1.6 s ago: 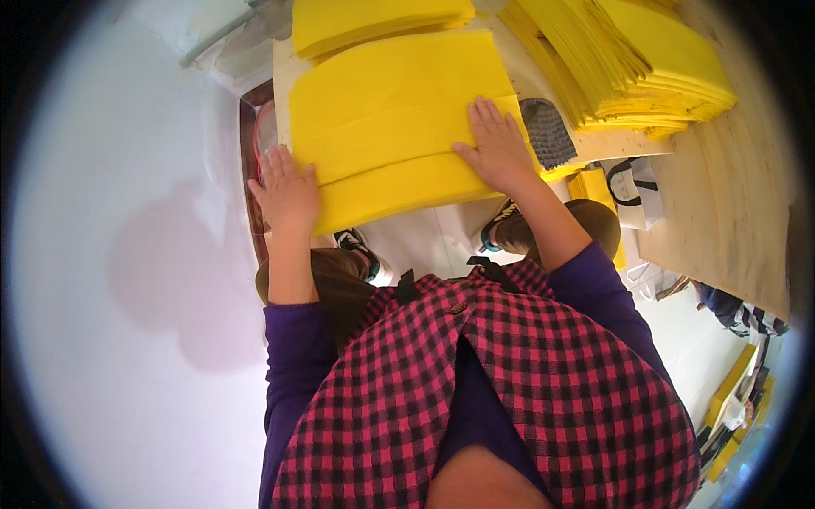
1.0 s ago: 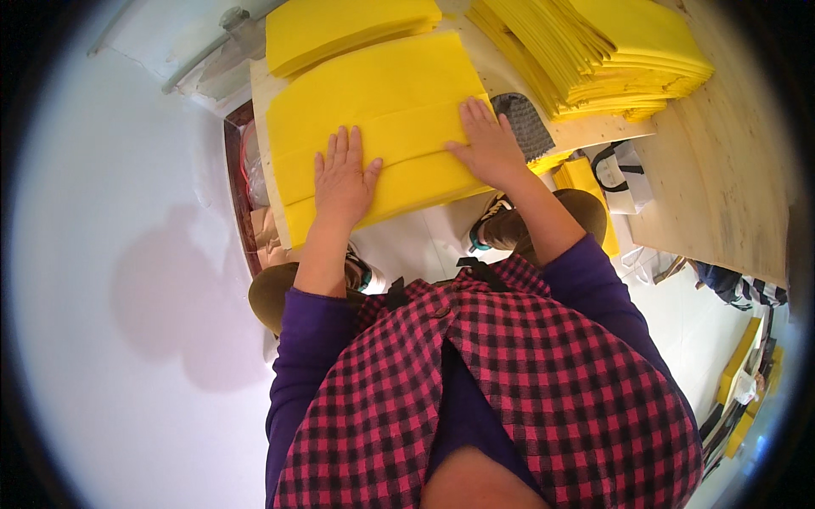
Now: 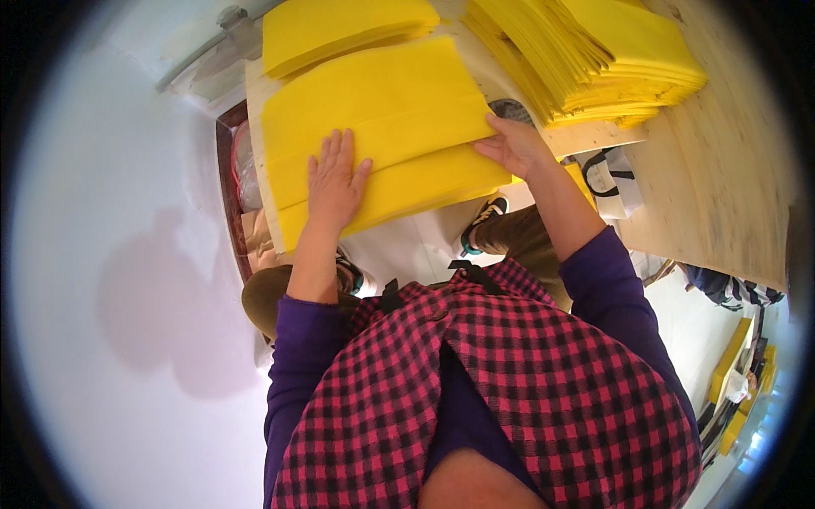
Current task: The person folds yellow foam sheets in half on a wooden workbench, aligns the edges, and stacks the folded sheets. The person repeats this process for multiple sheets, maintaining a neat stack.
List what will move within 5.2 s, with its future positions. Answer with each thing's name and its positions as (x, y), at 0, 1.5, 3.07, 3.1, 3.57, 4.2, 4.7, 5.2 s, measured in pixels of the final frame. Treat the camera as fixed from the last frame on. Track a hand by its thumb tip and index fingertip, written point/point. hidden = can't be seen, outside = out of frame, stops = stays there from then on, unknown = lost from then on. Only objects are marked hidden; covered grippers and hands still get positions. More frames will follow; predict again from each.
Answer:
left hand: (367, 161)/(344, 132) (267, 141)/(270, 134) (274, 146)/(270, 137) (276, 149)/(272, 140) (241, 134)/(253, 118) (357, 134)/(347, 110) stops
right hand: (489, 114)/(477, 120) (480, 83)/(477, 94) (468, 73)/(464, 70) (468, 75)/(465, 72) (469, 82)/(468, 81) (473, 80)/(464, 71) (494, 63)/(471, 64) (475, 70)/(473, 57)

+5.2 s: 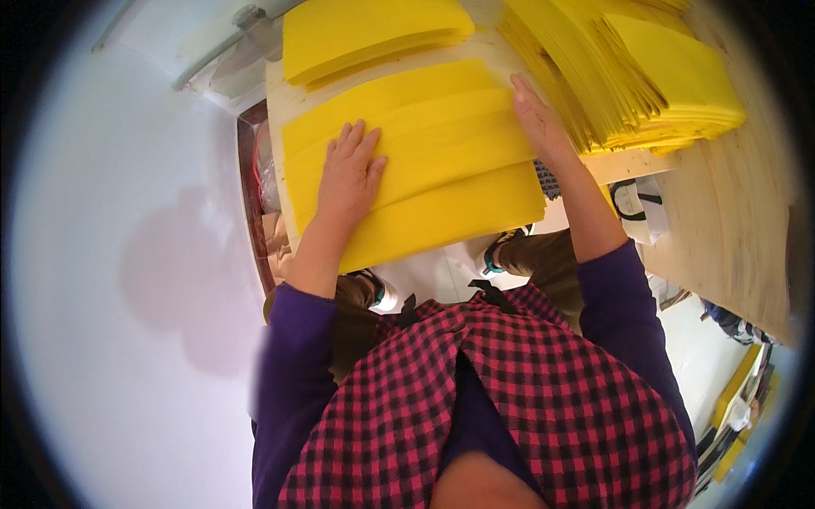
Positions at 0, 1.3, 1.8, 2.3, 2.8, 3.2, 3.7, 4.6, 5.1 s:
bunch of yellow foam sheets: (410, 148) (400, 153) (400, 153) (404, 152) (401, 153) (398, 150) (393, 150) (370, 117) (509, 7)
left hand: (382, 159)/(376, 131) (453, 116)/(434, 94) (346, 151)/(309, 137) (307, 166)/(280, 151) (303, 169)/(274, 137) (301, 168)/(283, 133) (286, 162)/(288, 153) (173, 185)/(172, 171) (220, 13)/(220, 7)
right hand: (513, 94)/(511, 75) (447, 127)/(477, 94) (449, 127)/(476, 93) (479, 105)/(479, 88) (488, 98)/(495, 86) (496, 89)/(502, 79) (506, 93)/(501, 78) (561, 66)/(550, 39) (669, 1)/outside

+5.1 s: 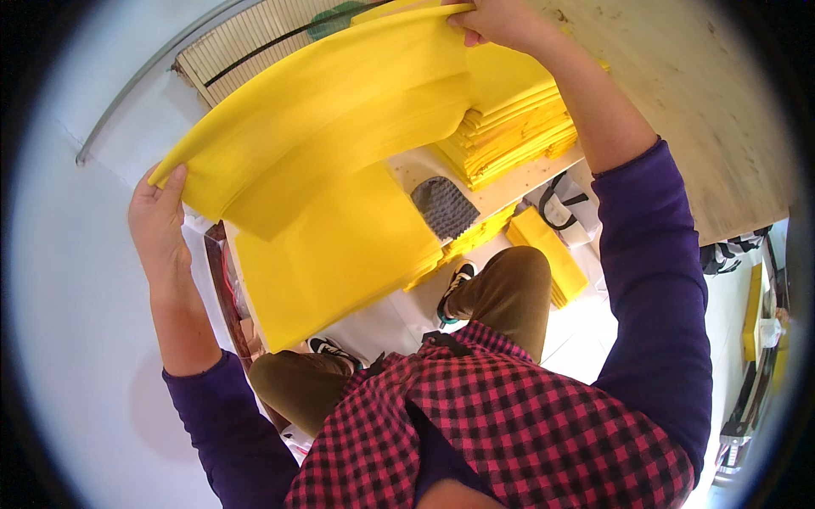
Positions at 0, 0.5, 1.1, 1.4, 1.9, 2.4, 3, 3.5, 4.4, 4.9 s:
bunch of yellow foam sheets: (318, 121) (290, 176) (334, 262) (335, 258) (337, 260) (335, 260) (329, 248) (324, 255) stops
left hand: (176, 165)/(175, 158) (120, 244)/(122, 230) (241, 265)/(244, 258) (243, 262)/(242, 255) (237, 260)/(232, 254) (230, 261)/(231, 256) (213, 269)/(226, 264) (226, 299)/(236, 295) (251, 335)/(254, 319) (249, 338)/(255, 323)
right hand: (459, 22)/(443, 11) (424, 47)/(414, 41) (390, 181)/(386, 160) (384, 180)/(382, 156) (409, 213)/(386, 190) (391, 191)/(388, 184) (363, 147)/(365, 140) (365, 253)/(353, 231) (353, 321)/(334, 278) (358, 311)/(341, 271)

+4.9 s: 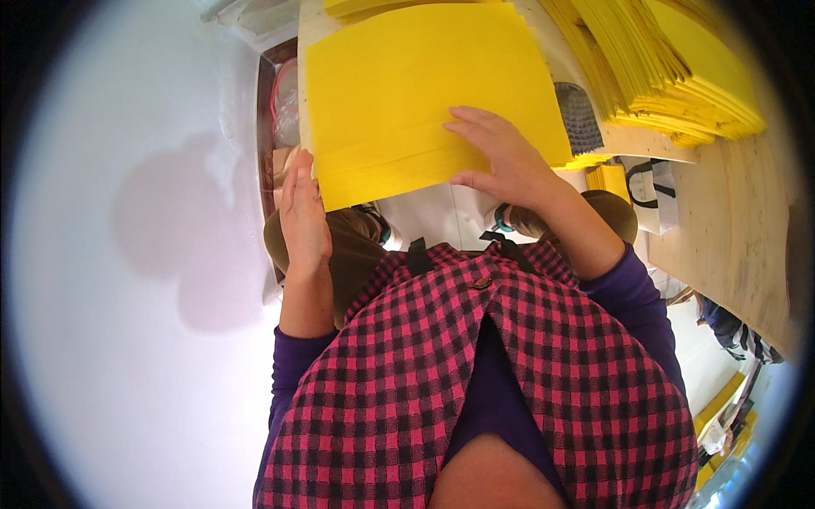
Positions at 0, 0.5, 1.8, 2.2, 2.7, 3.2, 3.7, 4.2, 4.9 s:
left hand: (295, 168)/(306, 152) (309, 173)/(307, 152) (325, 159)/(332, 147) (318, 150)/(325, 142) (306, 153)/(309, 142) (310, 145)/(312, 142) (315, 146)/(314, 151) (313, 146)/(305, 145) (310, 145)/(303, 140)
right hand: (453, 179)/(451, 125) (448, 191)/(436, 136) (435, 165)/(428, 147) (528, 147)/(514, 119) (552, 135)/(545, 120) (539, 104)/(541, 101) (479, 136)/(484, 89) (517, 141)/(530, 105) (559, 115)/(556, 116)

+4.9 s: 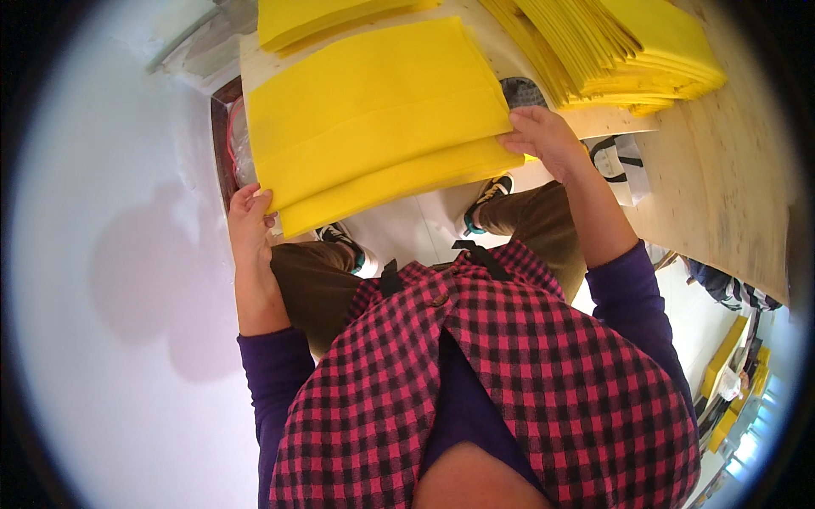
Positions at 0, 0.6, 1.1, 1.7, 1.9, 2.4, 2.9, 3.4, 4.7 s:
left hand: (267, 189)/(260, 183) (264, 158)/(258, 149) (259, 129)/(258, 127) (256, 123)/(257, 122) (251, 116)/(256, 117) (223, 117)/(251, 109) (225, 128)/(251, 109) (240, 118)/(255, 104) (255, 130)/(252, 117)
right hand: (509, 113)/(507, 114) (485, 70)/(484, 71) (457, 44)/(457, 45) (459, 39)/(454, 33) (461, 40)/(454, 32) (467, 31)/(458, 37) (468, 28)/(455, 36) (466, 31)/(455, 39) (474, 46)/(468, 42)

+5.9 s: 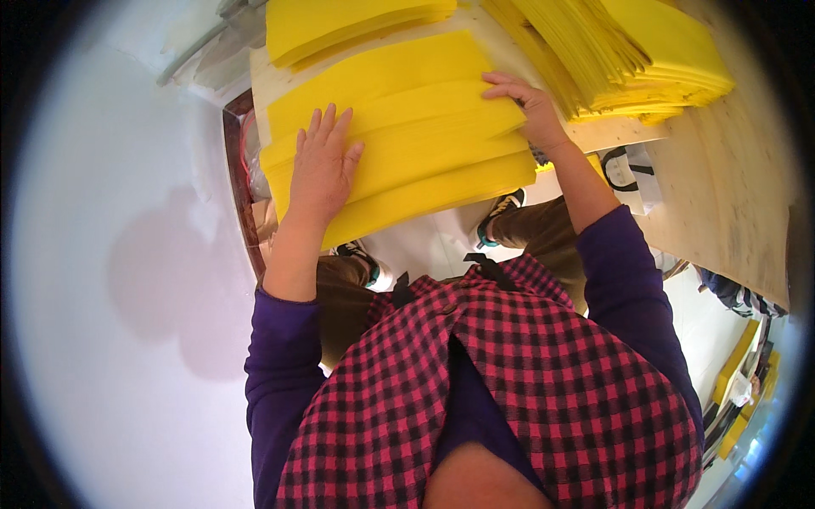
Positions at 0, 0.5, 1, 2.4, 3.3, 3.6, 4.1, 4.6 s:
right hand: (493, 110)/(486, 94) (503, 91)/(489, 69) (403, 144)/(416, 100) (435, 119)/(465, 81) unknown

